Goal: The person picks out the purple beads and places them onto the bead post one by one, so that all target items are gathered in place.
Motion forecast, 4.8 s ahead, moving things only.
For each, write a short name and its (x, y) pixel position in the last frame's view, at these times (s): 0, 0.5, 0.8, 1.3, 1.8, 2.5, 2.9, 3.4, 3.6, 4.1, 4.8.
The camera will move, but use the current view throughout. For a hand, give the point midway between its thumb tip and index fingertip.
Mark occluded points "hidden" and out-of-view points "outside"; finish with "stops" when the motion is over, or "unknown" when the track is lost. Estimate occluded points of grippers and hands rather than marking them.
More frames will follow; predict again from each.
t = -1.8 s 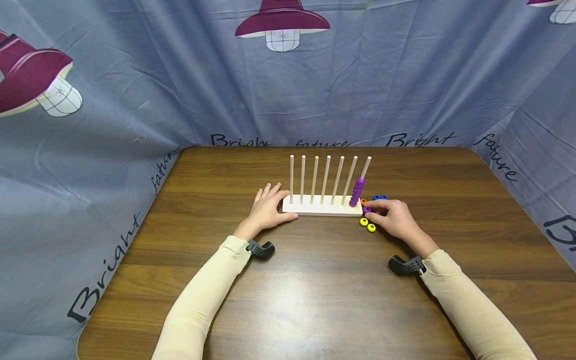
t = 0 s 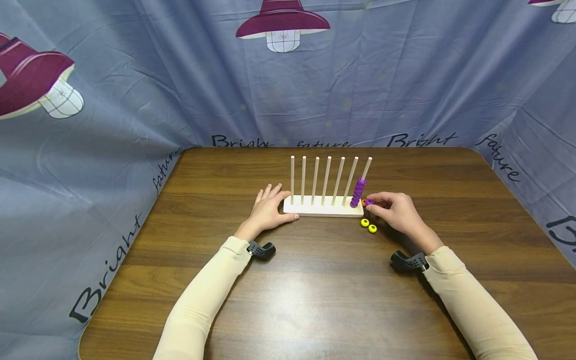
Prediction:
purple bead: (369, 202) (372, 195) (374, 186) (378, 176) (380, 161) (374, 154) (373, 153) (370, 156) (370, 157) (369, 161) (367, 164)
right hand: (375, 204) (376, 196) (379, 190) (382, 178) (383, 163) (378, 155) (377, 155) (375, 158) (375, 158) (374, 163) (373, 165)

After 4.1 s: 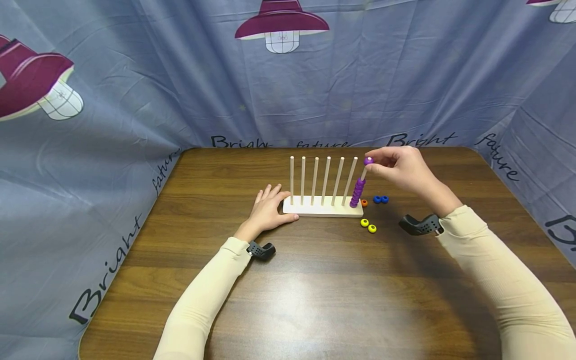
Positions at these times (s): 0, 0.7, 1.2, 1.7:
purple bead: (368, 161) (366, 164) (364, 171) (363, 176)

